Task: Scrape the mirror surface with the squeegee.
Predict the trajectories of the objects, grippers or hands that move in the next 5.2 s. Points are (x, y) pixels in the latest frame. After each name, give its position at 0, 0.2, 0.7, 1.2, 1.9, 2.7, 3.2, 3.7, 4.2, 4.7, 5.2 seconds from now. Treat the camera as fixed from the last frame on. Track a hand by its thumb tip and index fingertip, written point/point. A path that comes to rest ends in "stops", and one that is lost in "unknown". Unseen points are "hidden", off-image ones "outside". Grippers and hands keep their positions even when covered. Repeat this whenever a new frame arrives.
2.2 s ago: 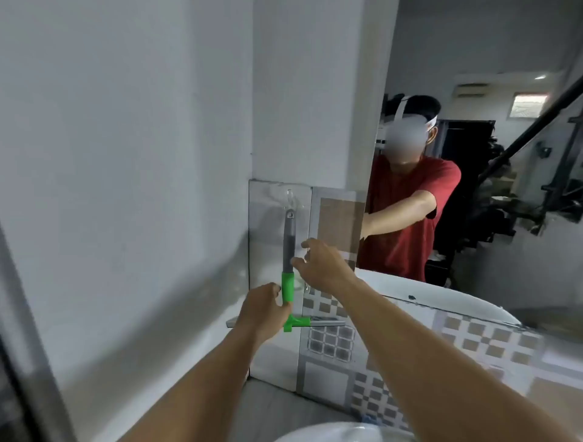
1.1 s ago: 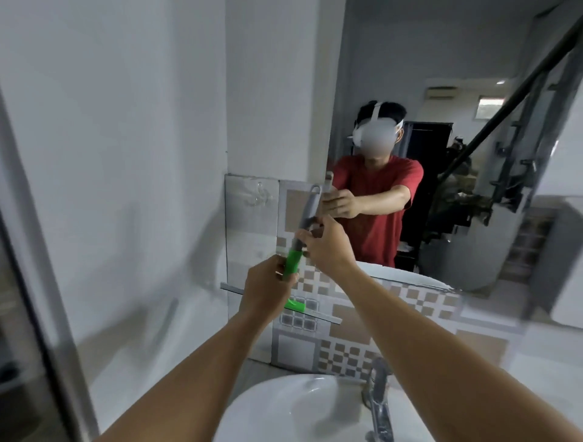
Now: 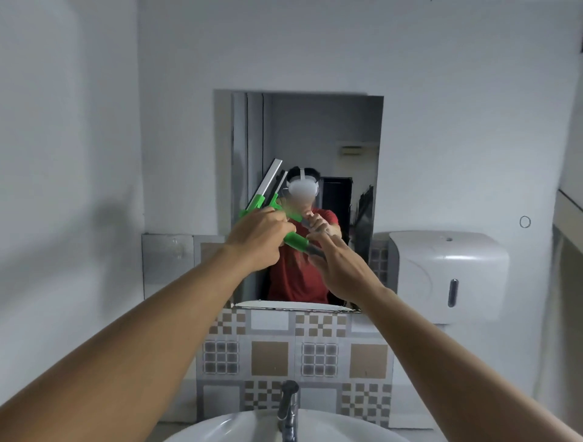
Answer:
green and grey squeegee: (291, 240) (286, 220) (272, 167) (268, 152) (278, 145) (332, 147) (352, 163) (328, 187) (292, 192) (276, 192) (298, 191)
left hand: (274, 235)/(290, 232) (271, 219)/(288, 208) (270, 262)/(271, 235) (254, 255)/(271, 221) (256, 257)/(271, 221) (255, 263)/(270, 225) (254, 266)/(269, 227) (245, 260)/(260, 229) (240, 259)/(254, 228) (245, 259)/(260, 230) (245, 261)/(261, 232)
right hand: (309, 255)/(307, 237) (308, 236)/(302, 217) (299, 176)/(285, 155) (300, 154)/(274, 134) (309, 147)/(285, 128) (359, 168)/(349, 141) (368, 193)/(367, 165) (313, 210)/(338, 186) (273, 212)/(298, 195) (281, 220)/(288, 192) (330, 217)/(311, 183)

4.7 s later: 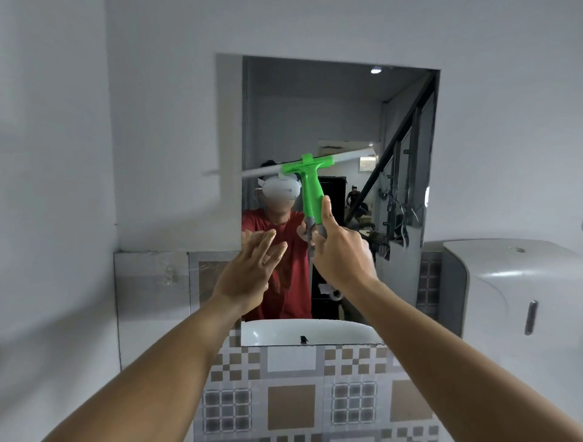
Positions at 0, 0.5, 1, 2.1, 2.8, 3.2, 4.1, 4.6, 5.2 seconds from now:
green and grey squeegee: (312, 191) (341, 191) (370, 193) (302, 241) (345, 251) (386, 259) (373, 313) (315, 313) (308, 314)
left hand: (261, 282)/(281, 243) (261, 284)/(282, 245) (274, 187)/(278, 157) (258, 160)/(273, 140) (273, 188)/(280, 161) (274, 215)/(284, 176) stops
right hand: (320, 231)/(329, 191) (386, 225)/(362, 179) (414, 230)/(392, 181) (289, 280)/(317, 249) (391, 279)/(363, 242) (420, 304)/(408, 258) (359, 355)/(384, 321) (287, 346)/(323, 319) (332, 362)/(327, 312)

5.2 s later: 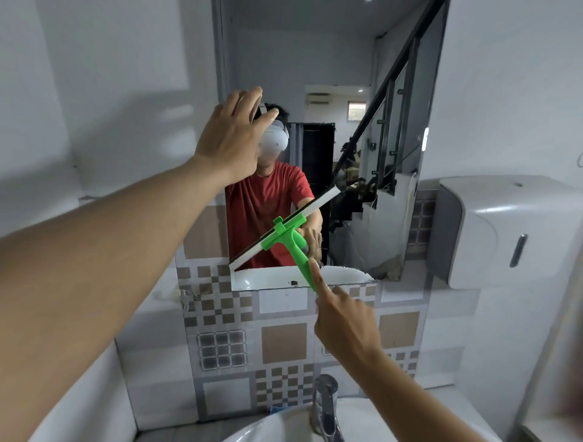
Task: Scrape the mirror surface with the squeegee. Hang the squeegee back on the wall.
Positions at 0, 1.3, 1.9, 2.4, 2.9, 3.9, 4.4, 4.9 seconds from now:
green and grey squeegee: (299, 256) (373, 295) (338, 301) (300, 306) (271, 327) (313, 318) (338, 313) (331, 311)
left hand: (254, 150)/(267, 109) (260, 161)/(270, 123) (259, 162)/(268, 123) (257, 168)/(263, 130) (257, 167)/(264, 131) (297, 267)/(316, 247) (335, 321)/(341, 295) (339, 314)/(332, 294)
right hand: (324, 300)/(319, 253) (369, 337)/(386, 301) (315, 329)/(319, 318) (275, 342)/(304, 310) (264, 376)/(286, 331) (344, 339)/(342, 327) (371, 301)/(367, 294) (357, 263)/(395, 169)

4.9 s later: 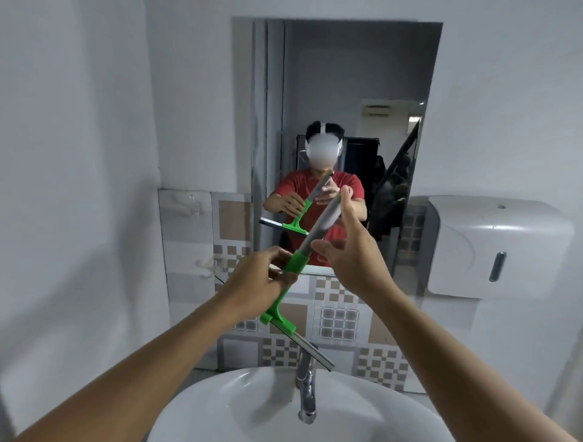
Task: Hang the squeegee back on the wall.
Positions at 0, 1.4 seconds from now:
green and grey squeegee: (292, 271) (197, 273)
left hand: (298, 275)/(298, 263) (196, 268)/(192, 241)
right hand: (313, 242)/(347, 183) (197, 242)/(199, 212)

